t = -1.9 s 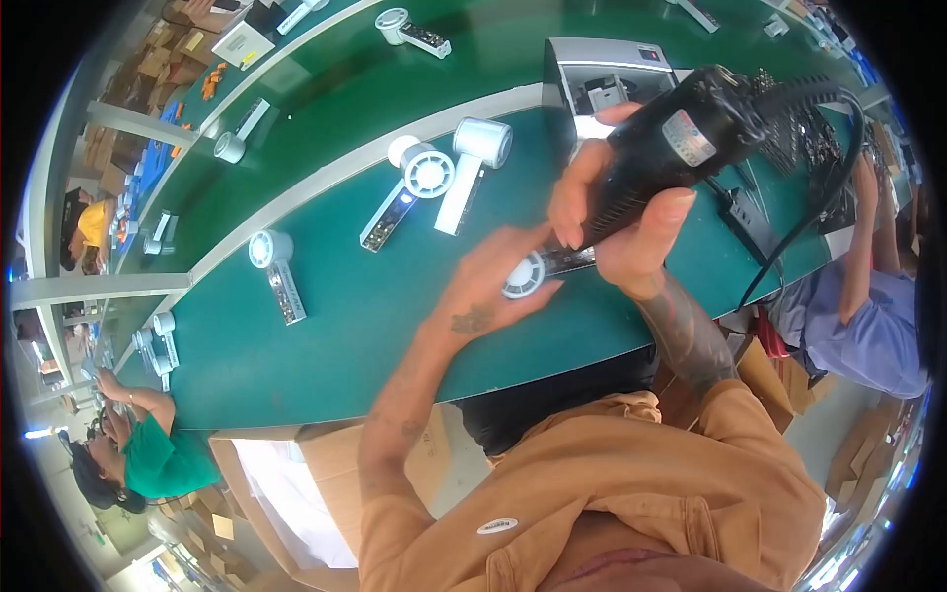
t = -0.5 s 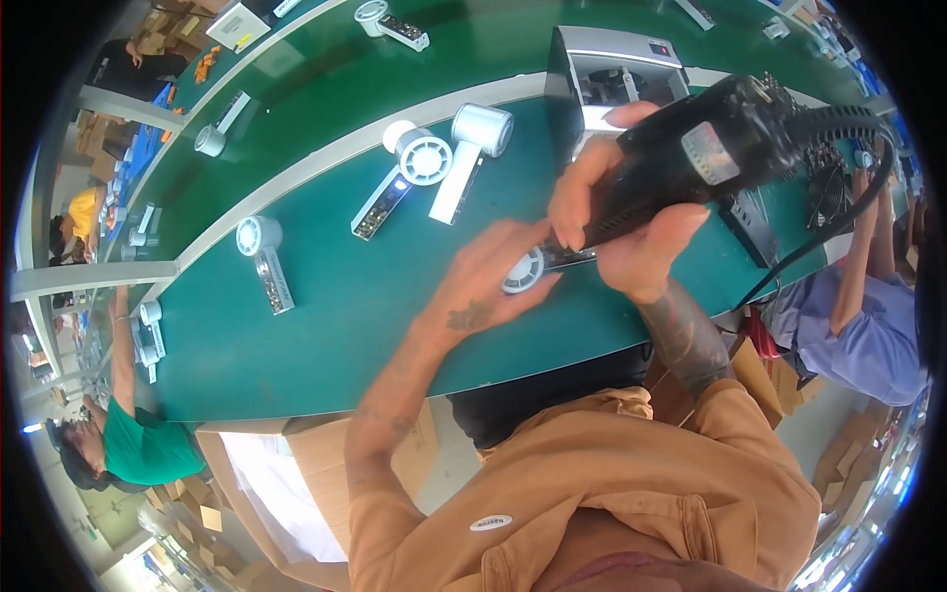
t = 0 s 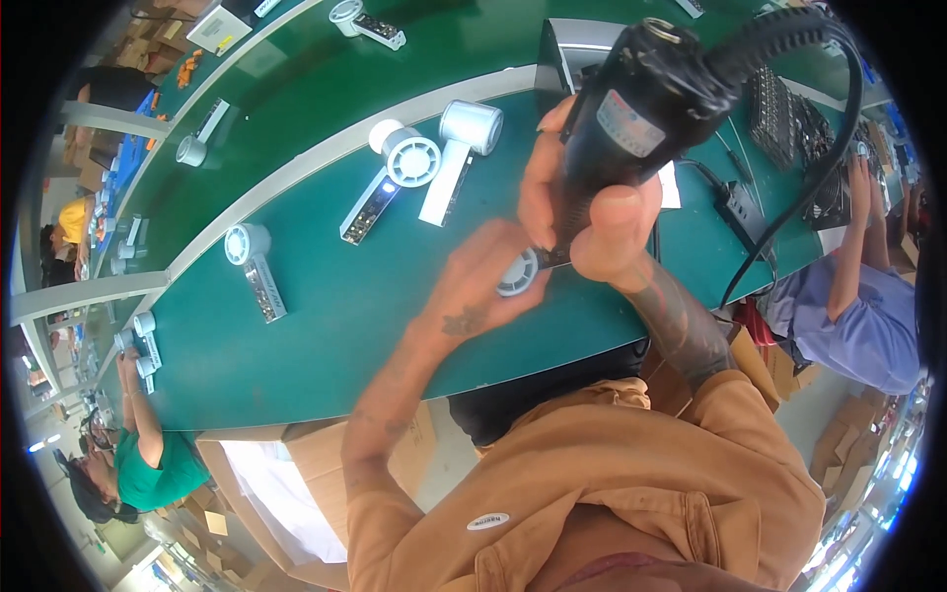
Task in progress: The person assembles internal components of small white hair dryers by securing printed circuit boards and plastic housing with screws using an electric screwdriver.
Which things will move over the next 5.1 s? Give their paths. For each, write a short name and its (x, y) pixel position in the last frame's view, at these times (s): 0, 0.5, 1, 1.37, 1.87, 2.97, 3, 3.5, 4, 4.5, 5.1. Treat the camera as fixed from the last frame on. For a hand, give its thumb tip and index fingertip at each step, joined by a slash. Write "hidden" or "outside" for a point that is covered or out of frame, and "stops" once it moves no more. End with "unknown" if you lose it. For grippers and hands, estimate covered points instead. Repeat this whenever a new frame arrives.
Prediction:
black electric screwdriver: (624, 130) (719, 161) (778, 148) (761, 130) (717, 113) (668, 171) (666, 175) (684, 187) (673, 207) (672, 232) (657, 200)
small white hair dryer body: (530, 268) (545, 258) (548, 258) (546, 260) (550, 256) (529, 268) (530, 268) (528, 270) (525, 272) (522, 271) (518, 268)
left hand: (540, 273)/(540, 241) (537, 269)/(542, 223) (538, 268)/(549, 219) (536, 269)/(544, 218) (537, 271)/(546, 221) (547, 280)/(547, 239) (546, 280)/(547, 239) (545, 274)/(547, 241) (543, 278)/(544, 245) (543, 283)/(547, 259) (539, 278)/(544, 250)
right hand: (643, 207)/(547, 112) (745, 222)/(610, 97) (825, 213)/(743, 56) (809, 169)/(722, 61) (764, 140)/(647, 78) (730, 231)/(581, 109) (725, 235)/(579, 112) (744, 261)/(591, 121) (707, 298)/(569, 144) (676, 337)/(546, 192) (672, 299)/(548, 143)

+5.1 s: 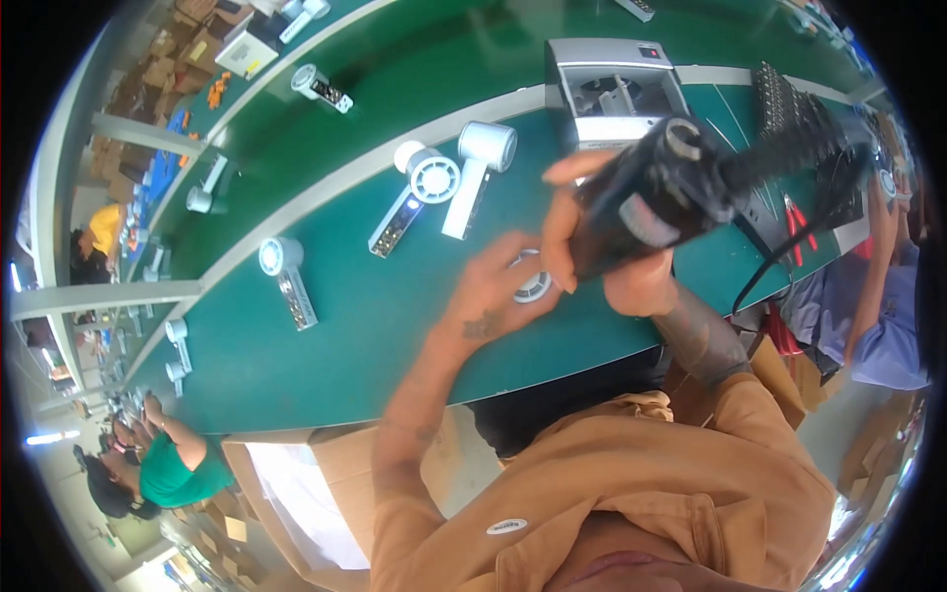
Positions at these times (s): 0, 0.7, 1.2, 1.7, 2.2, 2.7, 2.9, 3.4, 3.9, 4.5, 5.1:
black electric screwdriver: (645, 201) (584, 207) (569, 150) (558, 146) (536, 137) (539, 144) (538, 143) (554, 147) (569, 163) (571, 165) (520, 149)
small white hair dryer body: (533, 278) (571, 303) (585, 298) (426, 244) (394, 87) (334, 143) stops
small white hair dryer body: (320, 87) (320, 87) (320, 87) (320, 87) (320, 87) (302, 91) (291, 100) (295, 98) (285, 106) (279, 113) (224, 164)
left hand: (555, 290)/(560, 262) (559, 302)/(569, 289) (568, 307)/(567, 274) (427, 240)/(387, 209) (385, 109)/(365, 98) (307, 108)/(303, 109) (307, 130)/(298, 119) (311, 116)/(301, 118) (305, 125)/(292, 123) (296, 138)/(281, 129) (214, 183)/(211, 177)
right hand: (658, 288)/(550, 159) (571, 259)/(535, 172) (564, 171)/(529, 133) (540, 176)/(526, 146) (525, 177)/(515, 145) (529, 184)/(518, 149) (528, 194)/(515, 144) (540, 194)/(527, 148) (550, 209)/(533, 143) (551, 211)/(534, 133) (511, 208)/(502, 146)

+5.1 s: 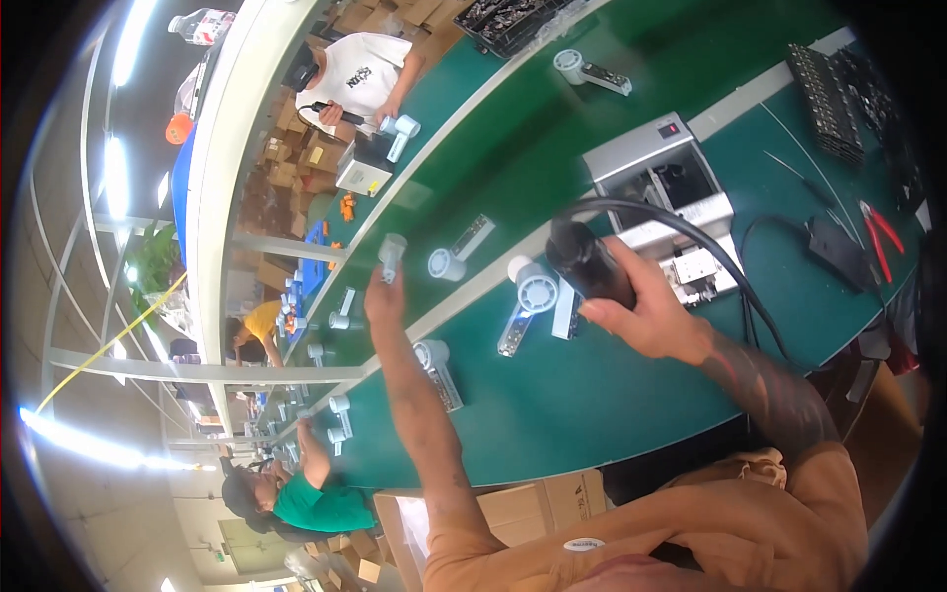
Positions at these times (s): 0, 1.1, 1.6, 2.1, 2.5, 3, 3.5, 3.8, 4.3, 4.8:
black electric screwdriver: (587, 263) (614, 231) (610, 239) (611, 241) (602, 237) (610, 233) (741, 283) (687, 251) (734, 242) (666, 231)
small white hair dryer body: (391, 259) (572, 389) (583, 395) (588, 400) (587, 399) (589, 400) (650, 357) (648, 347) (642, 340) (644, 340)
left hand: (385, 270)/(382, 264) (583, 431)/(589, 402) (568, 417)/(577, 398) (580, 424)/(585, 406) (576, 422)/(583, 404) (586, 423)/(595, 402) (653, 364)/(656, 344) (661, 356)/(663, 338) stops
right hand: (581, 312)/(578, 260) (604, 286)/(603, 252) (602, 281)/(594, 230) (606, 280)/(592, 220) (594, 286)/(588, 221) (598, 282)/(596, 240) (834, 284)/(688, 168) (757, 257)/(665, 145) (798, 272)/(684, 187) (665, 263)/(641, 228)

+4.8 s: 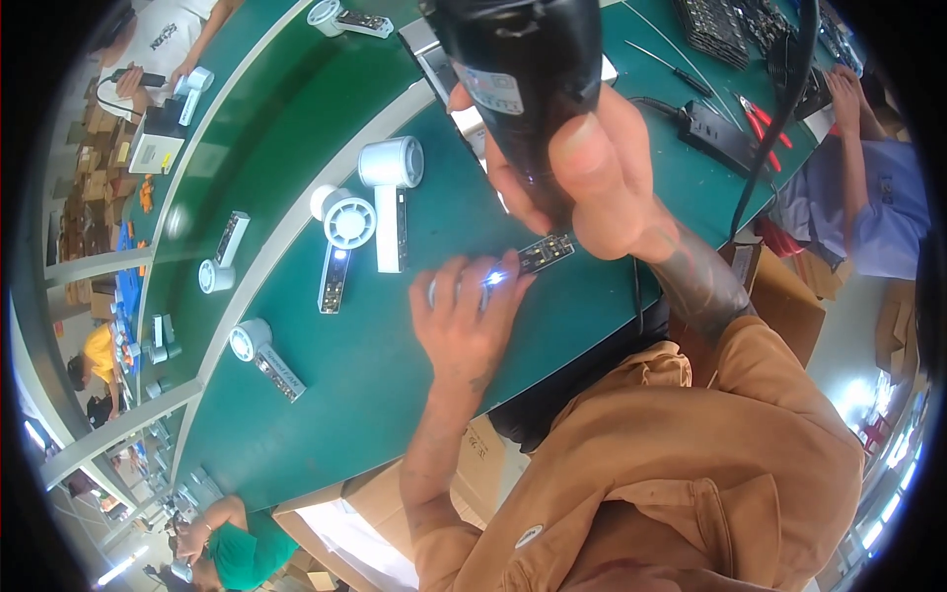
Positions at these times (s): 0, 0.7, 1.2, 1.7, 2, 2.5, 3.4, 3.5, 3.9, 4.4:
black electric screwdriver: (525, 89) (590, 88) (640, 114) (724, 112) (668, 44) (680, 59) (699, 179) (702, 191) (724, 149) (651, 36)
right hand: (544, 133)/(470, 102) (683, 91)/(498, 75) (706, 195)/(529, 136) (843, 188)/(600, 93) (844, 81)/outside (809, 125)/(549, 22) (759, 264)/(578, 159) (754, 275)/(575, 175) (830, 231)/(614, 127) (782, 110)/outside

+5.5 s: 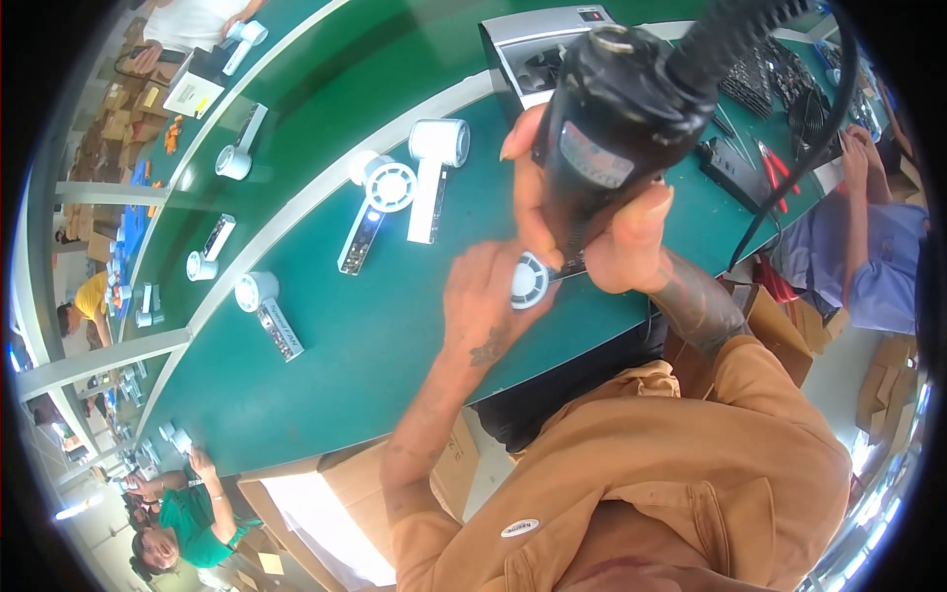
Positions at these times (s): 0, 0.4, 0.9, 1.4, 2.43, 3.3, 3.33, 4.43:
black electric screwdriver: (607, 141) (603, 176) (703, 129) (686, 57) (630, 131) (765, 172) (803, 209) (665, 55)
right hand: (686, 206)/(505, 145) (651, 253)/(495, 172) (781, 196)/(586, 106) (767, 72)/(615, 9) (727, 175)/(513, 142) (843, 286)/(729, 110) (859, 315)/(821, 125) (759, 90)/(611, 29)

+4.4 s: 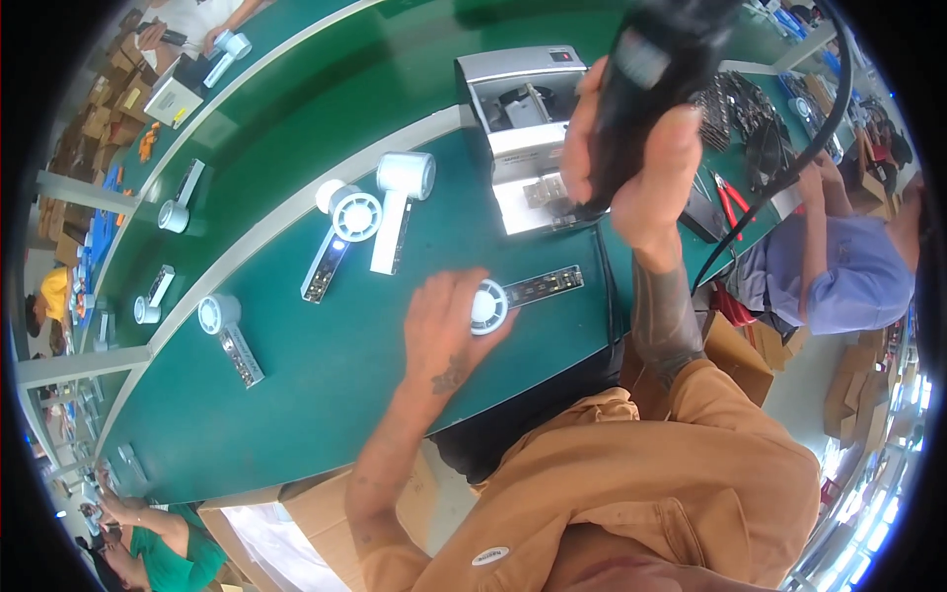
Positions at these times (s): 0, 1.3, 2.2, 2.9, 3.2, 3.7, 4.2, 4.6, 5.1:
black electric screwdriver: (639, 96) (534, 221) (421, 218) (455, 158) (419, 167) (494, 190) (532, 181) (544, 180) (546, 177)
small white hair dryer body: (518, 295) (473, 326) (478, 327) (390, 209) (358, 167) (320, 115) stops
left hand: (505, 312)/(486, 275) (493, 327)/(484, 285) (475, 341)/(459, 300) (256, 114)/(231, 99) (235, 150)/(234, 118) (334, 123)/(293, 83) (479, 295)/(483, 243) (500, 308)/(507, 255) (488, 296)/(511, 255)
right hand: (724, 129)/(590, 70) (577, 274)/(474, 227) (457, 267)/(411, 220) (428, 221)/(412, 141) (425, 229)/(396, 155) (493, 245)/(459, 169) (545, 228)/(481, 156) (548, 224)/(491, 157) (555, 222)/(496, 154)

